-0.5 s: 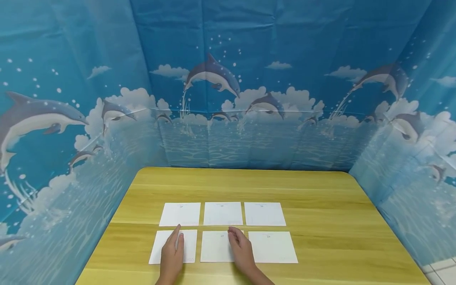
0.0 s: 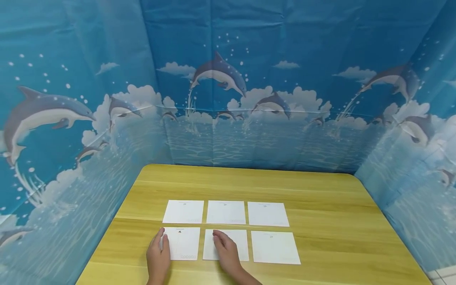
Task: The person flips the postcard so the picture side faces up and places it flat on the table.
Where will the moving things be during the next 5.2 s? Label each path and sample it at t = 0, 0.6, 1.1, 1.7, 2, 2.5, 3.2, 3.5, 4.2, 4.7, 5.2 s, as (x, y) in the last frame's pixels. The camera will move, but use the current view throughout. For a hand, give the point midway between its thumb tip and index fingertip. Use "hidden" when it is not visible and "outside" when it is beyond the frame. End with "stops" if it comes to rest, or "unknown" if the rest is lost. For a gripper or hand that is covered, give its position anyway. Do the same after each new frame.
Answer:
left hand: (170, 232) (158, 233) (161, 234) (161, 237) (160, 236) (163, 236) (165, 241) (163, 241) (163, 240) (158, 244) (157, 251)
right hand: (221, 233) (207, 230) (205, 232) (205, 232) (206, 232) (205, 232) (206, 232) (204, 234) (202, 234) (202, 234) (203, 240)

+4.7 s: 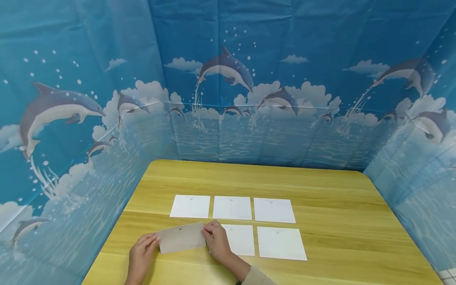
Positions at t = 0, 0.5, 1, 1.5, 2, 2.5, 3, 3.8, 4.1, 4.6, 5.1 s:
cream postcard with red lettering: (182, 238) (181, 242) (181, 248) (180, 257) (180, 259) (180, 258) (179, 254) (181, 244) (181, 241) stops
left hand: (166, 238) (164, 244) (163, 253) (163, 262) (163, 265) (164, 262) (164, 256) (168, 247) (168, 243) (169, 239) (169, 239)
right hand: (209, 229) (209, 235) (208, 245) (208, 254) (210, 258) (211, 255) (207, 251) (206, 246) stops

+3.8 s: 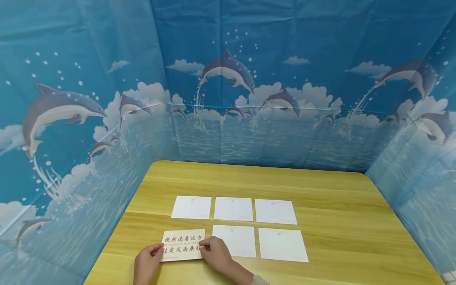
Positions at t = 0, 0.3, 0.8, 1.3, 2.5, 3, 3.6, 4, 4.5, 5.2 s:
left hand: (169, 247) (169, 244) (170, 239) (170, 239) (169, 240) (169, 239) (190, 236) (205, 234) (215, 234) (220, 237)
right hand: (207, 247) (206, 245) (207, 245) (207, 245) (205, 245) (206, 243) (230, 232) (250, 230) (264, 233) (261, 235)

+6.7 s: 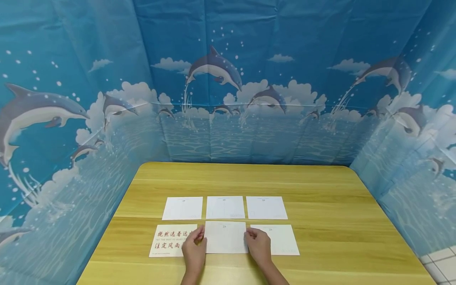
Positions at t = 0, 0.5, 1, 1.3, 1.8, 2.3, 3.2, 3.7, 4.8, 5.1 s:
white postcard with blue stripes: (226, 237) (225, 237) (225, 237) (225, 237) (225, 237) (224, 240) (226, 256) (226, 261) stops
left hand: (211, 233) (211, 231) (211, 233) (210, 234) (211, 235) (209, 241) (210, 259) stops
right hand: (252, 232) (252, 232) (251, 234) (251, 233) (251, 233) (252, 238) (255, 257) (256, 262) stops

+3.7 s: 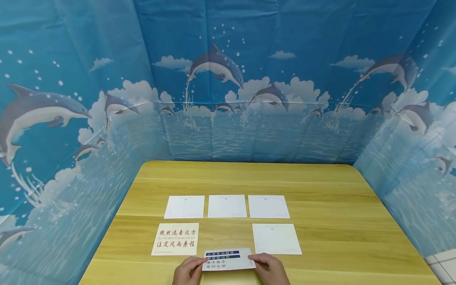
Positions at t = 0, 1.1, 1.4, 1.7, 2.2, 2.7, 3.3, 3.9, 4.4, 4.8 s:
white postcard with blue stripes: (228, 260) (227, 259) (228, 259) (227, 257) (224, 248) (223, 241) (223, 238) stops
left hand: (212, 263) (212, 262) (212, 261) (213, 259) (211, 251) (211, 242) (212, 237) stops
right hand: (258, 261) (257, 262) (257, 260) (254, 259) (251, 251) (250, 244) stops

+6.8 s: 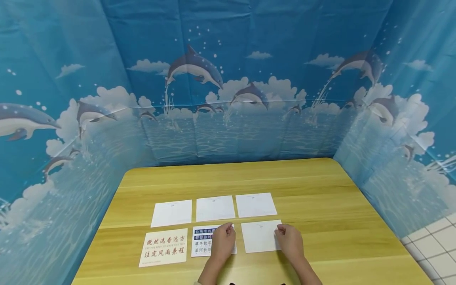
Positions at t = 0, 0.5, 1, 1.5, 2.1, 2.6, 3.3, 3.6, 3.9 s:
left hand: (240, 226) (249, 236) (251, 237) (251, 238) (249, 231) (252, 235) (253, 230) stops
right hand: (284, 229) (295, 229) stops

